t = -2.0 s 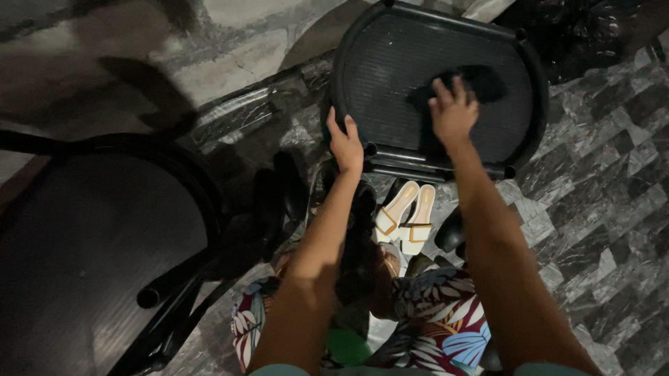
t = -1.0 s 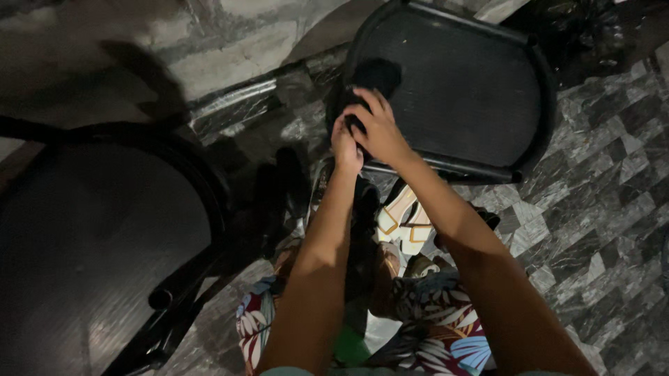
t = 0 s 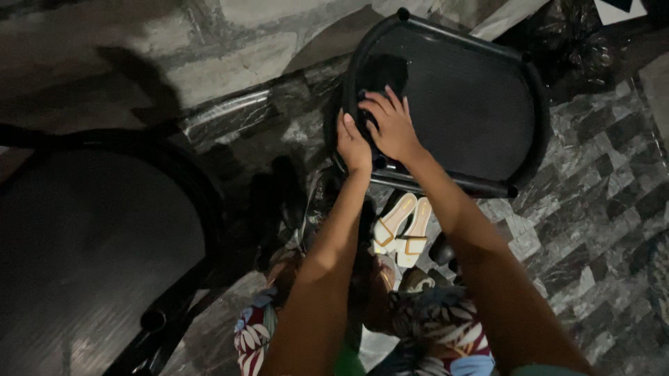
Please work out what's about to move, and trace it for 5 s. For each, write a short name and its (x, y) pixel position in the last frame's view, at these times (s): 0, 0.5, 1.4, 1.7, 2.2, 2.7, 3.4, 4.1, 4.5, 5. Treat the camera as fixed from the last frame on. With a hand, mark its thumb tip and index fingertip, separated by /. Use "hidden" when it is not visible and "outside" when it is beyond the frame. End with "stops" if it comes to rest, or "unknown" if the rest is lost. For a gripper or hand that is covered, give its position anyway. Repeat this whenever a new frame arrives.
black cleaning cloth: (380, 81) (410, 38) (412, 42) (401, 45) (386, 77) (394, 60) (381, 39) (408, 68) (396, 113) (388, 142)
right hand: (370, 126)/(362, 108) (382, 65)/(384, 47) (377, 52)/(378, 41) (372, 66)/(365, 51) (369, 111)/(358, 97) (366, 87)/(358, 71) (353, 44)/(357, 33) (376, 83)/(373, 60) (379, 146)/(368, 131) (374, 171)/(368, 155)

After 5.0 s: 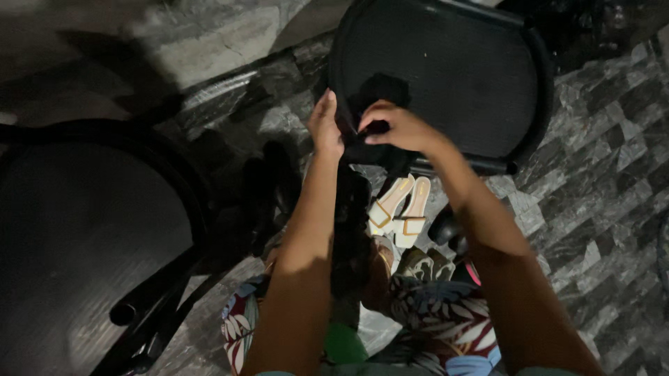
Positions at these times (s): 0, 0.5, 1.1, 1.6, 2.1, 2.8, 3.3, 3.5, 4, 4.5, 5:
black cleaning cloth: (380, 113) (406, 115) (385, 106) (404, 74) (387, 69) (367, 55) (380, 32) (383, 31) (414, 34) (403, 37) (395, 16)
left hand: (329, 93)/(332, 86) (344, 94)/(329, 92) (339, 98)/(328, 94) (339, 98)/(332, 94) (338, 99)/(330, 97) (340, 92)/(321, 82) (343, 86)/(322, 78) (342, 86)/(321, 77) (336, 84)/(316, 76) (337, 84)/(317, 76) (335, 89)/(315, 81)
right hand: (367, 146)/(359, 129) (390, 157)/(393, 131) (373, 136)/(370, 118) (399, 108)/(385, 80) (380, 102)/(374, 66) (356, 87)/(349, 51) (368, 34)/outside (371, 30)/outside (403, 39)/(418, 10) (393, 32)/(410, 8) (385, 22)/outside

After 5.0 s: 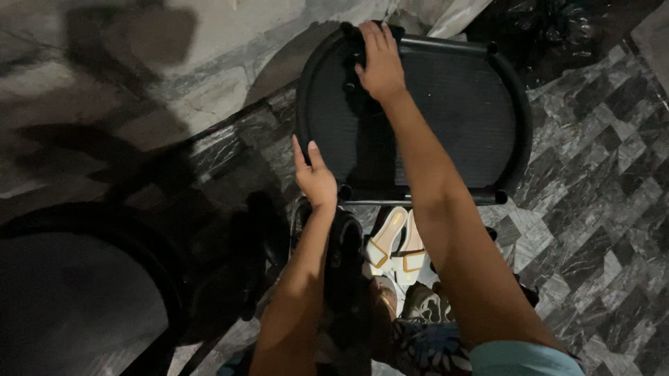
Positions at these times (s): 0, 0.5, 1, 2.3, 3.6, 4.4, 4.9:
black cleaning cloth: (368, 61) (388, 72) (427, 91) (410, 126) (371, 139) (403, 156) (407, 159)
right hand: (359, 66)/(365, 25) (379, 78)/(394, 35) (419, 88)/(431, 53) (398, 130)/(404, 95) (357, 182)/(353, 170) (385, 210)/(389, 186) (389, 210)/(395, 185)

